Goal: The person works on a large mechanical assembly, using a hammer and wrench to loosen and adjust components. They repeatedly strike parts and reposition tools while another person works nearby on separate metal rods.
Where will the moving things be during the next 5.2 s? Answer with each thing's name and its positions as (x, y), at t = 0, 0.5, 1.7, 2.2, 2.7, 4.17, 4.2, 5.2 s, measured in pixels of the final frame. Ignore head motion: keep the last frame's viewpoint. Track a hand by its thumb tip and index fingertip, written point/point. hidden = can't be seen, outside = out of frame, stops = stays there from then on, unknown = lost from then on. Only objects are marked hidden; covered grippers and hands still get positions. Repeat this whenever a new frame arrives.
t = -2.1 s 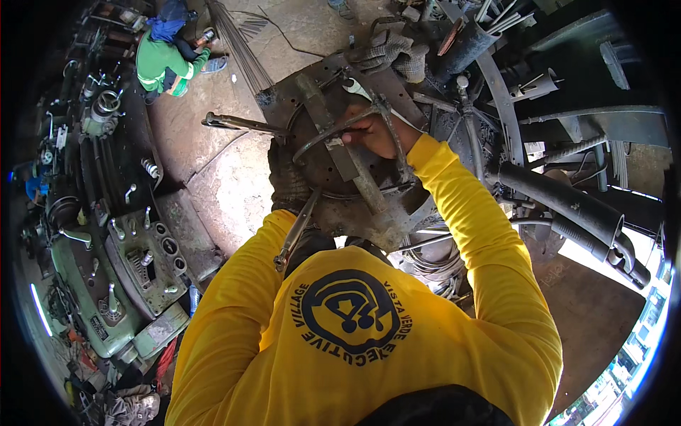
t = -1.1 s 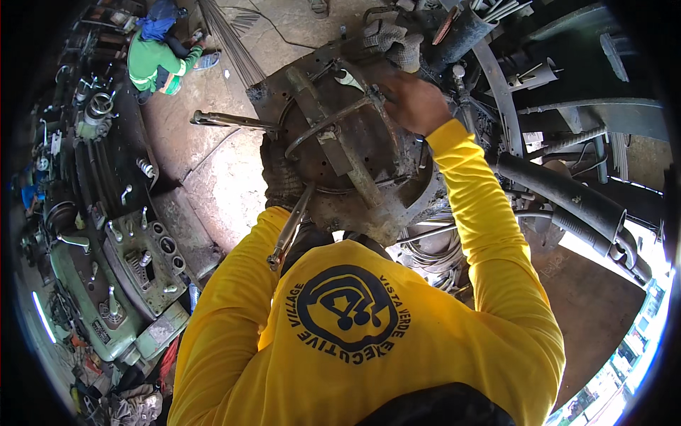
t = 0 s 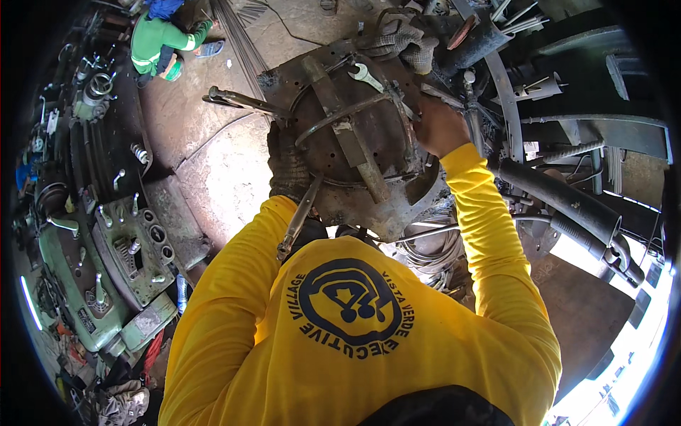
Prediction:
silver open-end wrench: (385, 92) (385, 91) (383, 99) (405, 103) (402, 99) (366, 85) (367, 84) (401, 103)
left hand: (295, 141)/(283, 126) (297, 137)/(285, 124) (288, 124)/(290, 115) (291, 122)/(292, 114) (289, 125)/(284, 117) (281, 133)/(280, 122) (282, 134)/(280, 123) (289, 136)/(284, 123)
right hand: (412, 122)/(418, 100) (414, 120)/(418, 98) (420, 121)/(420, 105) (437, 121)/(433, 116) (421, 96)/(435, 95) (374, 67)/(386, 55) (374, 68)/(386, 57) (423, 100)/(437, 104)

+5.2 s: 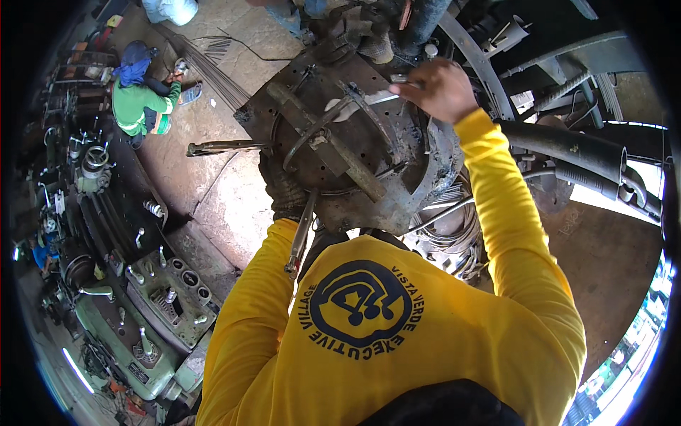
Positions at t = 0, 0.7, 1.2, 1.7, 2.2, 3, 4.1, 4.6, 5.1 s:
silver open-end wrench: (368, 100) (338, 105) (375, 103) (341, 103) (340, 99) (362, 124) (333, 100) (344, 100) (376, 120)
right hand: (392, 89)/(409, 88) (349, 79)/(358, 64) (397, 94)/(421, 101) (352, 74)/(372, 62) (351, 67)/(361, 52) (390, 107)/(406, 113) (334, 68)/(349, 58) (349, 70)/(366, 67) (406, 113)/(424, 125)

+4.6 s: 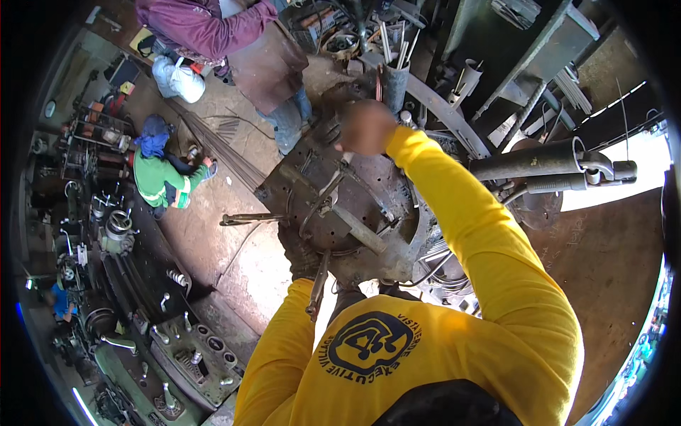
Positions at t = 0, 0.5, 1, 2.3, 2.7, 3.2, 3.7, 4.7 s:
silver open-end wrench: (339, 174) (368, 187) (355, 176) (419, 220) hidden hidden hidden hidden
round steel rod frame with clamped locking pliers: (336, 200) (336, 210) (334, 201) (313, 206) (316, 197) (338, 198) (342, 194) (334, 191)
left hand: (288, 223)/(289, 213) (295, 228)/(284, 219) (305, 233)/(286, 222) (292, 221)/(279, 206) (291, 215)/(282, 201) (302, 219)/(299, 209) (294, 216)/(299, 210) (294, 215)/(296, 207)
right hand: (339, 148)/(353, 142) (391, 176)/(408, 182) (367, 155)/(382, 147) (430, 241)/(440, 245) (431, 308)/(434, 304) (425, 301)/(438, 283) (438, 298)/(441, 288) (426, 302)/(426, 294)

